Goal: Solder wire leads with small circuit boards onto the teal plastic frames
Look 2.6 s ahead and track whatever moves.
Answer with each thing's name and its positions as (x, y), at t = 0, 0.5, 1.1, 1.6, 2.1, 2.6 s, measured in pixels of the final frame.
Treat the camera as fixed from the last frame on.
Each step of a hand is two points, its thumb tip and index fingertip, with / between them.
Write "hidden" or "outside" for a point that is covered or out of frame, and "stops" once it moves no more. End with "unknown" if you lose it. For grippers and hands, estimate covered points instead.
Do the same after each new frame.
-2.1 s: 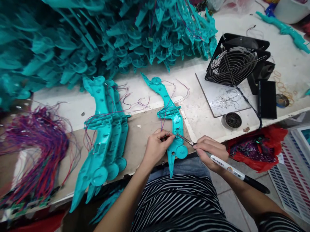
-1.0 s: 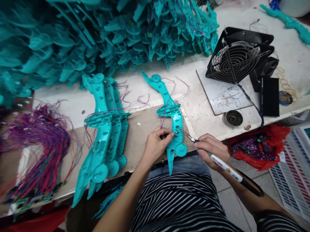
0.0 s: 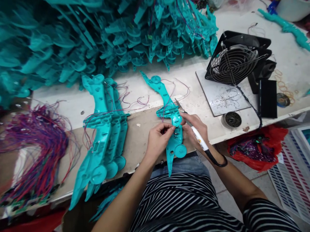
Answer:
white-handled soldering iron: (196, 133) (220, 155) (220, 155) (222, 152) (228, 150) (219, 156)
teal plastic frame with wires: (170, 115) (170, 115) (170, 115) (170, 115) (171, 113) (91, 135)
left hand: (175, 127)/(175, 129) (177, 127)/(175, 130) (177, 127)/(175, 130) (177, 127)/(175, 130) (183, 132)/(171, 112) (117, 159)/(98, 131)
right hand: (183, 126)/(179, 116) (198, 139)/(192, 139) (198, 140)/(192, 140) (201, 136)/(196, 134) (209, 134)/(204, 129) (205, 144)/(198, 135)

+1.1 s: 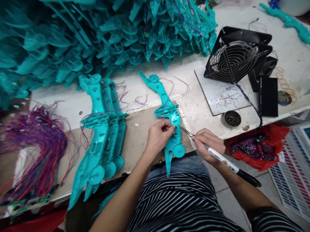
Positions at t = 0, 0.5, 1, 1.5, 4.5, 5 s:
white-handled soldering iron: (218, 155) (220, 152) (226, 150) (217, 157) hidden (143, 146)
teal plastic frame with wires: (169, 114) (169, 114) (168, 112) (84, 136) hidden hidden
stack of wired teal frames: (103, 132) (103, 132) (103, 132) hidden (108, 205) hidden
left hand: (175, 126)/(173, 129) (175, 126)/(173, 130) (181, 131)/(169, 111) (113, 160)/(94, 132) (104, 187)/(107, 188) unknown
right hand: (196, 140)/(190, 140) (199, 136)/(193, 134) (207, 133)/(202, 129) (203, 145)/(195, 135) unknown

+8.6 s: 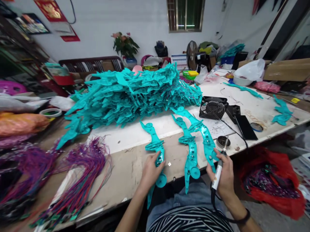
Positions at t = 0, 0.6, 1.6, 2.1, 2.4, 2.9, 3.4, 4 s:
white-handled soldering iron: (218, 171) (207, 163) (207, 158) (207, 155) (214, 157) (208, 151) (200, 150) (194, 144)
teal plastic frame: (155, 146) (155, 145) (155, 145) (155, 145) (155, 145) (155, 145) (157, 147) (167, 142)
teal plastic frame: (187, 140) (175, 137) (174, 133) stops
teal plastic frame: (199, 128) (196, 129) (194, 128) (194, 128) (194, 128) (194, 128) (193, 132) (191, 129)
teal plastic frame: hidden hidden hidden (163, 45) (152, 86) (136, 152) (137, 150) (149, 145)
left hand: (162, 160)/(159, 151) (186, 167)/(185, 154) (178, 64)/(178, 65) (150, 45)/(147, 43) unknown
right hand: (209, 162)/(214, 155) (202, 157)/(206, 149) unknown

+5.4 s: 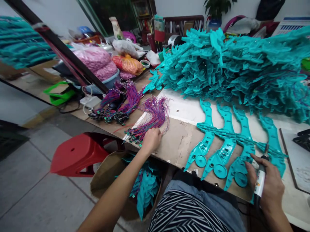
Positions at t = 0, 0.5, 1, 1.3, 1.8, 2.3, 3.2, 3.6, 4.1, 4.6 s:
white-handled soldering iron: (261, 179) (270, 181) (283, 176) (287, 174) (227, 142) (228, 148) (246, 155) (255, 158) (264, 162) (270, 172)
red-blue wire lead with circuit board: (164, 128) (139, 80) (165, 99) (170, 90) (184, 129) (175, 134) stops
thin red-purple wire leads: hidden hidden hidden hidden hidden (144, 129) (144, 102) (149, 75) (148, 60) (154, 65)
left hand: (160, 133)/(159, 135) (131, 62)/(144, 68) (155, 62)/(157, 70) (164, 61)/(171, 69) (179, 141)/(182, 143) (152, 133)/(153, 132) (142, 96)/(140, 100) (154, 64)/(152, 65) (134, 32)/(137, 36) (151, 45)/(151, 55)
right hand: (246, 163)/(254, 156) (253, 161)/(264, 155) (263, 158)/(274, 154) (263, 149)/(277, 145) (210, 127)/(216, 124) (211, 132)/(219, 130) unknown

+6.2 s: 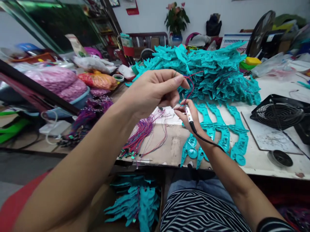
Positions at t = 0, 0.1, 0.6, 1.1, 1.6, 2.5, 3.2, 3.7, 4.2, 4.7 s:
white-handled soldering iron: (189, 115) (189, 115) (197, 117) (191, 119) (189, 119) (248, 133) (194, 111) (200, 131) (212, 137) (228, 146)
thin red-purple wire leads: (191, 87) (188, 87) (176, 112) (176, 113) (178, 113) (194, 128) (183, 123) stops
left hand: (183, 78)/(188, 89) (181, 82)/(182, 92) (177, 120)/(177, 113) (176, 118)/(177, 120) (173, 116)/(175, 116) (176, 127)/(176, 126) (185, 135)/(180, 140) (188, 131)/(183, 136) (192, 135)/(190, 137) (191, 137)/(189, 139)
right hand: (174, 111)/(181, 105) (176, 110)/(182, 105) (182, 111)/(190, 107) (178, 115)/(185, 109) (180, 115)/(184, 109) (223, 131)/(226, 123) (190, 106)/(186, 107) (191, 130)/(191, 127) (199, 130)/(196, 127) (214, 140)/(209, 135)

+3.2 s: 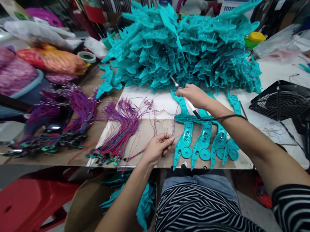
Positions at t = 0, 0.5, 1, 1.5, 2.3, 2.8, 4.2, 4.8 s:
white-handled soldering iron: (188, 103) (195, 130) (210, 137) (229, 150) (243, 114) (238, 100) (245, 166) (246, 165)
thin red-purple wire leads: (174, 119) (175, 114) (175, 115) (175, 116) (224, 100) (213, 97) (198, 116) (198, 116)
left hand: (177, 138)/(172, 140) (181, 131)/(175, 135) (185, 133)/(184, 134) (184, 135)/(182, 137) (223, 96)/(214, 100) (215, 120)/(207, 120) (202, 138)/(202, 140) (202, 137)/(201, 140)
right hand: (183, 96)/(178, 98) (185, 128)/(184, 125) (194, 128)/(191, 124) (212, 141)/(207, 135) (221, 107)/(231, 95) (218, 94)/(222, 84) (223, 154)/(219, 152) (222, 153)/(220, 151)

